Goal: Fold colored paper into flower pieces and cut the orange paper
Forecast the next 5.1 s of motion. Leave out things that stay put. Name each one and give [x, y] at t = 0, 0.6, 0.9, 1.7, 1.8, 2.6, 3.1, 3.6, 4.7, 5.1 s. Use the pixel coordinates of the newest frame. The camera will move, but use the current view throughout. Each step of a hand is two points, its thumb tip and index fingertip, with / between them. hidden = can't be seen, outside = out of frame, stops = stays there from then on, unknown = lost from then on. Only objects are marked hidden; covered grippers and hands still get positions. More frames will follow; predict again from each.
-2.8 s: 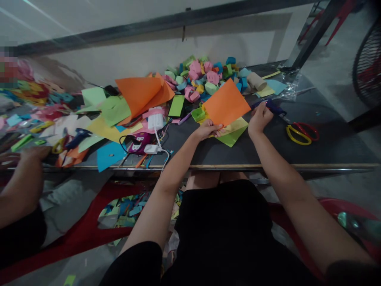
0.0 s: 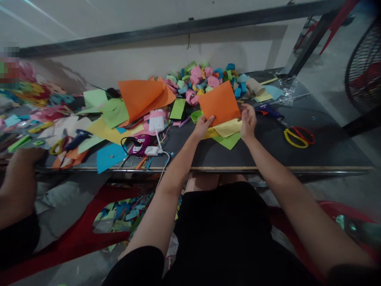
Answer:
orange paper sheet: [219, 104] [217, 110] [217, 111] [213, 109] [210, 106] [209, 107] [221, 102] [223, 103] [218, 108] [223, 114]
pale yellow paper square: [228, 128] [228, 128] [229, 132] [236, 111] [242, 102] [230, 99] stops
left hand: [215, 114]/[215, 115] [206, 109]/[207, 111] [207, 110]/[208, 112] [203, 108]/[204, 109] [200, 107]/[201, 109] [197, 106]/[199, 110] [216, 118]/[214, 118] [220, 121]/[217, 121] [220, 122]/[214, 117] [224, 125]/[219, 113]
right hand: [241, 111]/[235, 110] [232, 114]/[232, 114] [231, 115]/[233, 114] [244, 107]/[241, 110] [257, 105]/[249, 106] [214, 119]/[217, 123] [228, 111]/[231, 118] [221, 118]/[225, 123] [233, 115]/[236, 105] [225, 126]/[225, 125]

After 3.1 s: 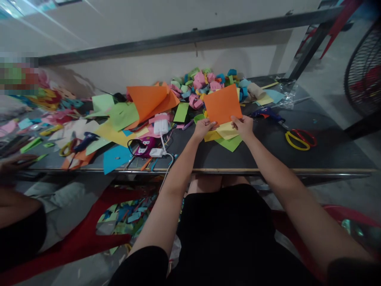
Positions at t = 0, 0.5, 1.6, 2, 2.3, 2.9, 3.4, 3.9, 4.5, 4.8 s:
orange paper sheet: [223, 106] [225, 106] [220, 111] [225, 117] [228, 131] [226, 125] [225, 134] stops
left hand: [218, 121]/[216, 121] [222, 124]/[219, 123] [222, 125]/[216, 120] [226, 127]/[221, 116] [223, 125]/[225, 125] [218, 112]/[216, 116] [220, 147]/[223, 141] [218, 141]/[222, 139] [222, 152]/[227, 145] [224, 160]/[222, 144]
right hand: [230, 114]/[233, 121] [223, 121]/[227, 126] [235, 118]/[237, 108] [227, 129]/[227, 127] [229, 122]/[226, 124] [230, 114]/[233, 112] [231, 146]/[232, 145] [228, 140]/[228, 138] [230, 139]/[227, 138] [229, 152]/[223, 143]

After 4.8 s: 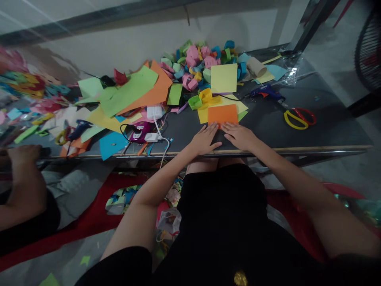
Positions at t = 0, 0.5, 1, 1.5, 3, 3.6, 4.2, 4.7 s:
orange paper sheet: [223, 116] [224, 118] [226, 114] [230, 111] [225, 112] [230, 113] [224, 89] [221, 122]
left hand: [220, 143]/[219, 127] [210, 131]/[212, 131] [217, 124]/[216, 126] [217, 123]/[217, 124] [220, 123]/[220, 123] [220, 114]/[223, 114] [210, 108]/[211, 105] [231, 101]/[226, 76]
right hand: [225, 134]/[220, 126] [233, 129]/[232, 130] [227, 124]/[225, 125] [221, 124]/[219, 123] [237, 122]/[232, 120] [238, 111]/[236, 110] [260, 99]/[265, 102] [226, 114]/[236, 118]

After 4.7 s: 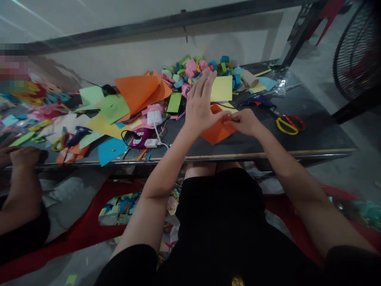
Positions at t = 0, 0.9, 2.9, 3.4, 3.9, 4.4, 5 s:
orange paper sheet: [218, 129] [215, 113] [216, 99] [205, 103] stops
scissors with yellow and red handles: [286, 122] [286, 122] [286, 122] [286, 122] [284, 124] [293, 127] [229, 94]
left hand: [227, 110]/[222, 89] [209, 98]/[214, 96] [209, 105]/[208, 106] [206, 109]/[203, 108] [203, 109]/[200, 109] stops
right hand: [222, 121]/[232, 125] [234, 115]/[236, 115] [225, 102]/[226, 111] [244, 121]/[244, 116] [291, 130]/[288, 126] [277, 129]/[286, 132] [212, 104]/[223, 101]

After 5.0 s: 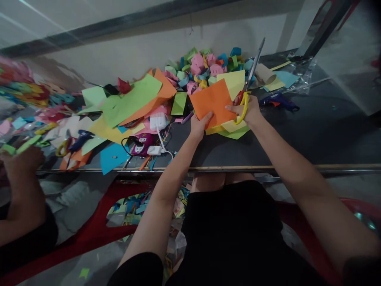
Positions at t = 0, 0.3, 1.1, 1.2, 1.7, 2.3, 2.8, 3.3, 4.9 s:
orange paper sheet: [213, 104] [219, 98] [221, 91] [220, 91] [219, 95] [219, 100] [219, 108] [216, 116] [228, 81]
scissors with yellow and red handles: [245, 94] [255, 98] [252, 97] [260, 101] [263, 100] [255, 103] [254, 104] [257, 101] [267, 103]
right hand: [222, 105]/[235, 102] [229, 103]/[242, 104] [229, 104]/[239, 105] [233, 102]/[243, 105] [239, 104]/[247, 107] [228, 111]/[241, 108] [228, 117]/[240, 113] [233, 110]/[245, 110] [246, 98]/[249, 104]

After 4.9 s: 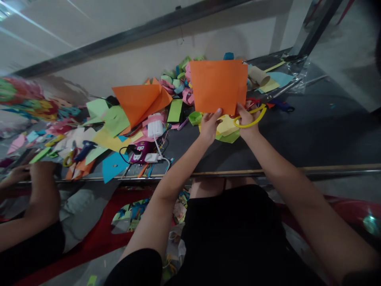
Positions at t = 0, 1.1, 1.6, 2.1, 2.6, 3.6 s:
orange paper sheet: [218, 87] [207, 94] [209, 96] [208, 101] [196, 99] [195, 99]
scissors with yellow and red handles: [258, 107] hidden [248, 107] [247, 108] [251, 109] [235, 128]
left hand: [220, 105]/[218, 110] [219, 108]/[220, 118] [221, 109]/[221, 120] [223, 111]/[223, 122] [217, 106]/[220, 120] [217, 104]/[221, 119]

